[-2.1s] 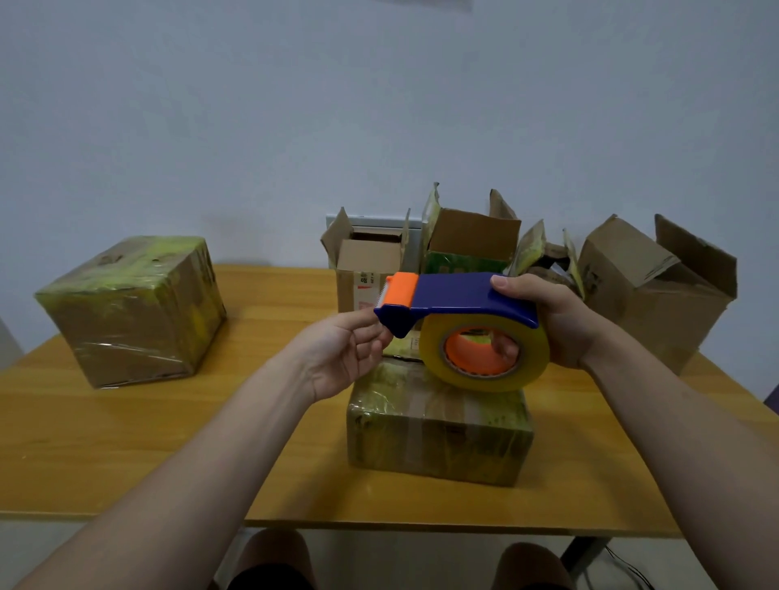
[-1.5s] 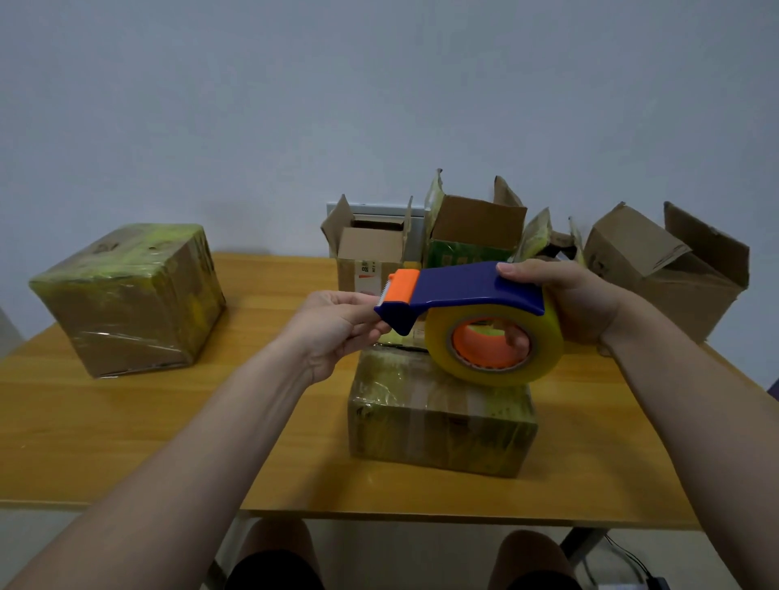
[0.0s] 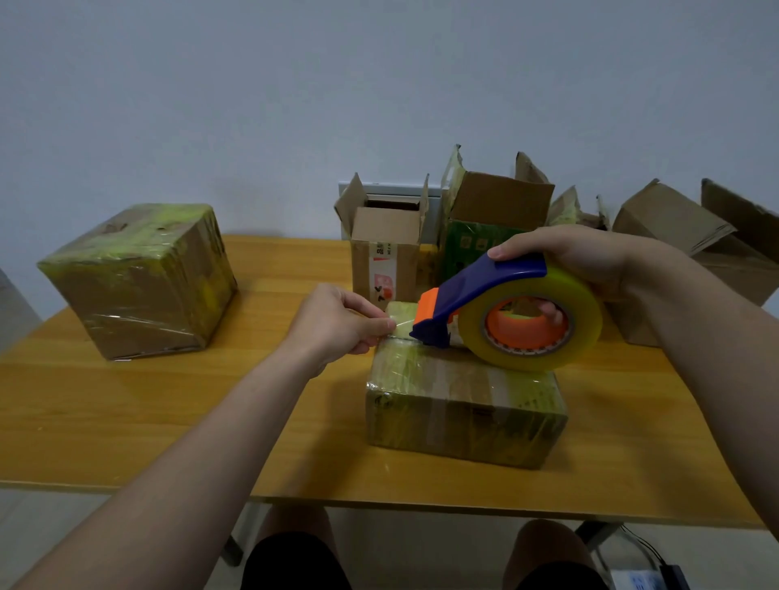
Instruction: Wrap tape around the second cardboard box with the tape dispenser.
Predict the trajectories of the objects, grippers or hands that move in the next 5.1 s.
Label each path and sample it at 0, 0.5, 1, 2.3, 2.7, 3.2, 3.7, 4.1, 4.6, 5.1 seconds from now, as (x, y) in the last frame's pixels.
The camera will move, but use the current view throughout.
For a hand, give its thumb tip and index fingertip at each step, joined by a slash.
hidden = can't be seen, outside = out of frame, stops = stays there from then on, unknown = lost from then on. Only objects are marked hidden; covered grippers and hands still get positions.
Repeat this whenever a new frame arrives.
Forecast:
blue and orange tape dispenser: (514, 311) (508, 311) (505, 312) (578, 316) (568, 324) (567, 343) (579, 344) (610, 358) stops
small flat cardboard box with yellow tape: (463, 395) (463, 395) (463, 395) (466, 394) (445, 390) (395, 388) stops
left hand: (395, 322)/(390, 323) (389, 327)/(391, 318) (393, 284)/(412, 283) (480, 401)/(461, 304) (445, 417)/(443, 302) (420, 390)/(402, 301) (504, 397)/(471, 305) (503, 396)/(479, 308) (510, 400)/(522, 312) (511, 399)/(519, 318)
right hand: (487, 254)/(482, 281) (473, 261)/(474, 286) (473, 259)/(470, 291) (558, 269)/(546, 306) (569, 265)/(537, 305) (559, 294)/(535, 327) (577, 297)/(562, 336) (616, 318)/(587, 352) (600, 312)/(581, 339) (583, 317)/(600, 350)

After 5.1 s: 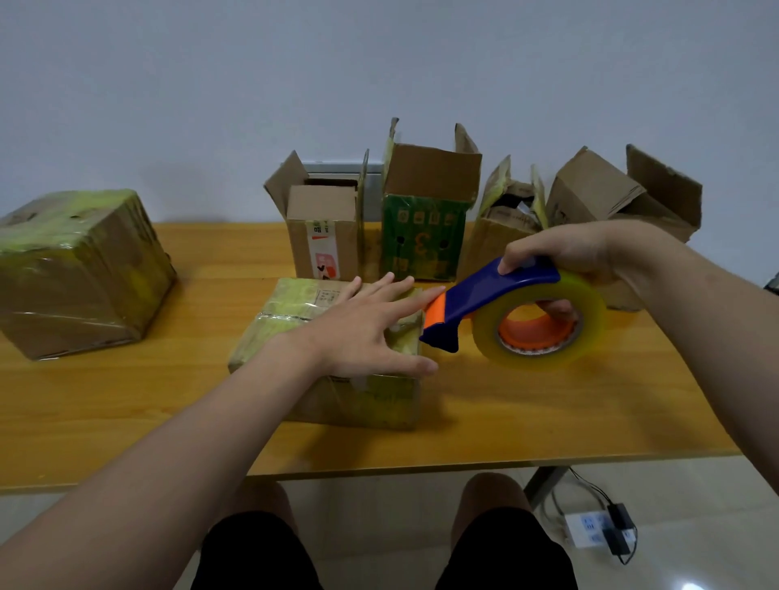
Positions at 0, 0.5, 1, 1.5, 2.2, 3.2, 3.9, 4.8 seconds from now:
blue and orange tape dispenser: (521, 310) (512, 279) (494, 323) (407, 215) (372, 235) (437, 240) (440, 248) (463, 296)
small flat cardboard box with yellow tape: (329, 355) (328, 356) (331, 357) (339, 356) (334, 357) (390, 357) (388, 357) (358, 352)
left hand: (434, 361)/(444, 284) (438, 374)/(435, 269) (422, 303)/(407, 265) (317, 271)/(284, 254) (405, 339)/(355, 276) (402, 323)/(403, 325) (446, 346)/(403, 307) (349, 364)/(371, 292)
right hand: (495, 278)/(511, 308) (447, 261)/(479, 285) (441, 314)/(479, 317) (411, 163)/(412, 223) (392, 219)/(368, 244) (461, 224)/(425, 242) (468, 243)/(432, 254) (478, 238)/(434, 266)

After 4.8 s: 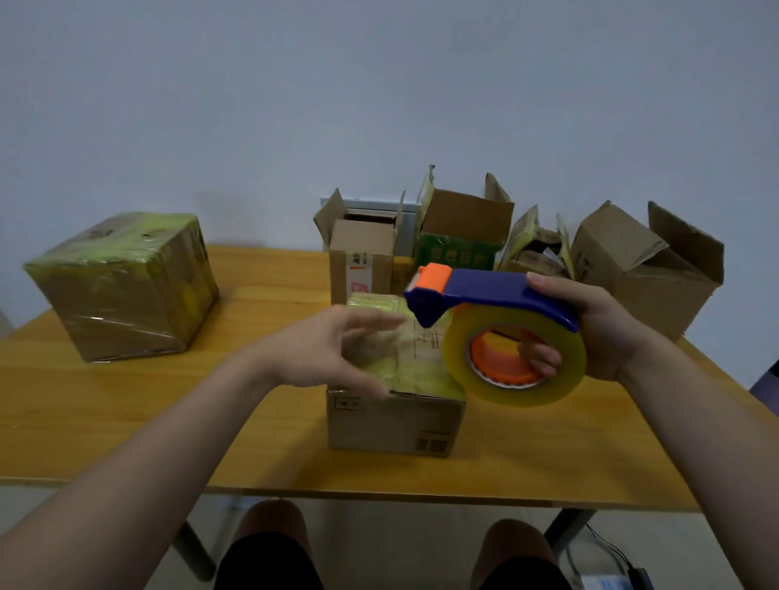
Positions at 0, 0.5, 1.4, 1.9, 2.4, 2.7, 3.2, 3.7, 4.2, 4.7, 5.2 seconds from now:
blue and orange tape dispenser: (502, 331) (497, 326) (483, 343) (518, 359) (510, 366) (504, 364) (497, 364) (498, 362) (515, 370) (574, 380) (570, 386)
left hand: (390, 387)/(412, 322) (397, 294)/(425, 298) (381, 323)/(388, 324) (352, 359)/(352, 358) (344, 373)/(344, 367) (346, 376)/(329, 357) (354, 377)/(329, 362) (338, 311)/(354, 303) (410, 319)/(414, 311) (439, 343)/(431, 318) (469, 341)/(426, 317)
right hand: (520, 280)/(473, 302) (517, 283)/(470, 319) (492, 289)/(478, 335) (515, 307)/(492, 348) (495, 318)/(480, 360) (483, 315)/(475, 361) (472, 320)/(469, 362) (468, 310)/(470, 351) (495, 323)/(492, 372) (554, 342)/(546, 374) (554, 350)/(544, 384)

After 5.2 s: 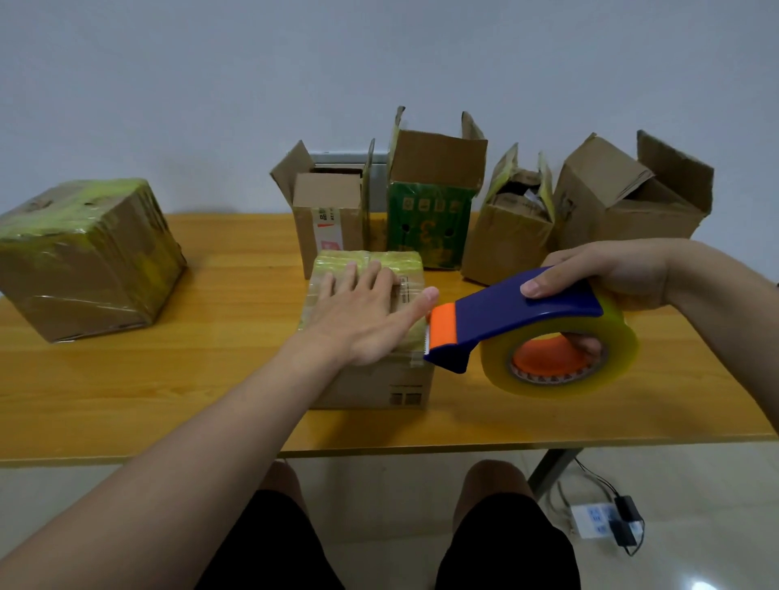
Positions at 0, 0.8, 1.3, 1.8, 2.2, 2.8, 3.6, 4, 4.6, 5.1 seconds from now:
blue and orange tape dispenser: (539, 328) (554, 330) (555, 315) (548, 301) (553, 313) (544, 326) (425, 225) (368, 233) (381, 231) (401, 229)
left hand: (436, 291)/(397, 271) (450, 305)/(396, 276) (445, 309)/(399, 273) (442, 312)/(402, 272) (445, 315)/(401, 269) (448, 329)/(406, 268) (369, 292)/(369, 299) (354, 366)/(364, 321) (415, 372)/(379, 337) (452, 359)/(390, 292)
right hand: (520, 291)/(514, 330) (543, 300)/(542, 322) (513, 290)/(533, 319) (486, 275)/(520, 303) (506, 279)/(529, 313) (470, 325)/(506, 335) (425, 186)/(425, 229) (382, 205)/(373, 238) (404, 224)/(382, 234) (427, 231)/(402, 232)

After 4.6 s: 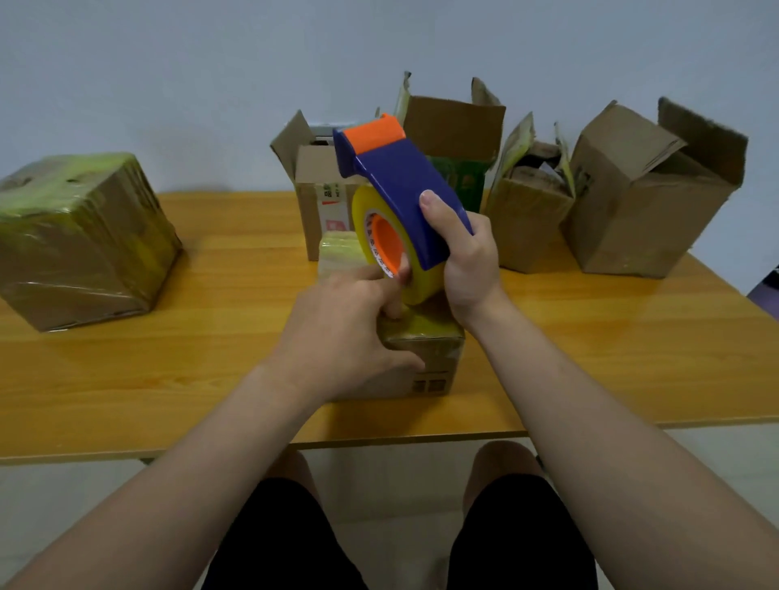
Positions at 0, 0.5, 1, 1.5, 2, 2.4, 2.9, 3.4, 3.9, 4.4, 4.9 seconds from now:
blue and orange tape dispenser: (399, 207) (422, 205) (419, 207) (418, 208) (444, 208) (476, 192) (416, 218) (433, 216) (436, 231) (452, 248) (460, 249)
small flat cardboard box with yellow tape: (389, 322) (384, 316) (388, 319) (382, 321) (373, 318) (363, 310) (348, 317) (334, 296) (399, 321) (392, 320) (382, 325)
left hand: (437, 358)/(397, 322) (476, 345)/(407, 274) (321, 308)/(327, 274) (383, 310)/(388, 287) (448, 321)/(396, 312) (403, 366)/(366, 324) (265, 315)/(299, 288) (411, 322)/(392, 303) (370, 357)/(374, 316) (333, 286)/(351, 273) (335, 240)/(363, 245)
right hand: (425, 199)/(399, 210) (451, 206)/(422, 208) (446, 208)/(420, 208) (448, 209)/(421, 210) (481, 205)/(453, 208) (513, 175)/(482, 188) (445, 204)/(418, 225) (461, 230)/(437, 253) (467, 178)/(439, 220) (467, 187)/(435, 239) (482, 198)/(471, 240)

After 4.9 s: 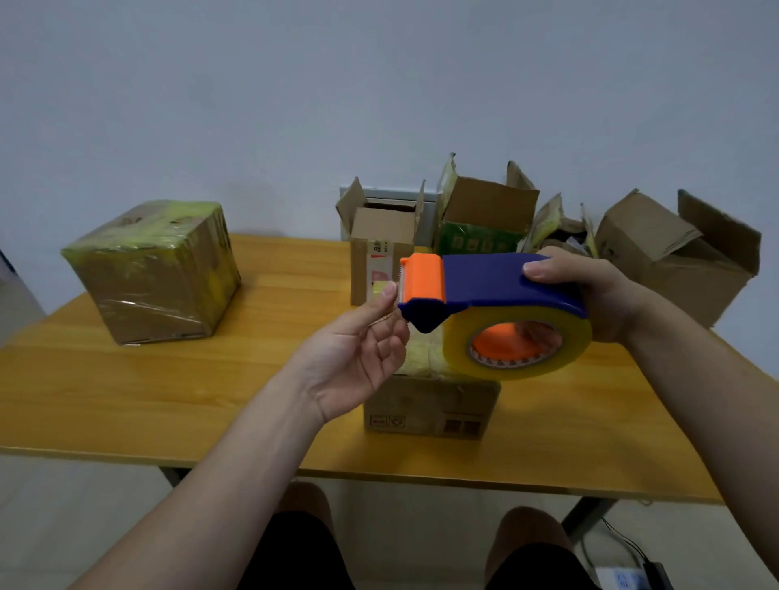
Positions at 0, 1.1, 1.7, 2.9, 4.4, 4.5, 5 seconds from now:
blue and orange tape dispenser: (502, 310) (556, 347) (548, 345) (544, 353) (557, 351) (594, 353) (605, 376)
left hand: (401, 294)/(416, 298) (378, 326)/(375, 330) (373, 328)/(375, 331) (379, 362)/(371, 362) (434, 295)/(442, 310) (442, 303)/(446, 316) (474, 340)/(449, 322)
right hand: (523, 271)/(511, 303) (552, 292)/(533, 341) (554, 281)/(520, 339) (535, 305)/(497, 339) (538, 299)/(518, 351) (555, 293)/(531, 344) (597, 342)/(574, 376)

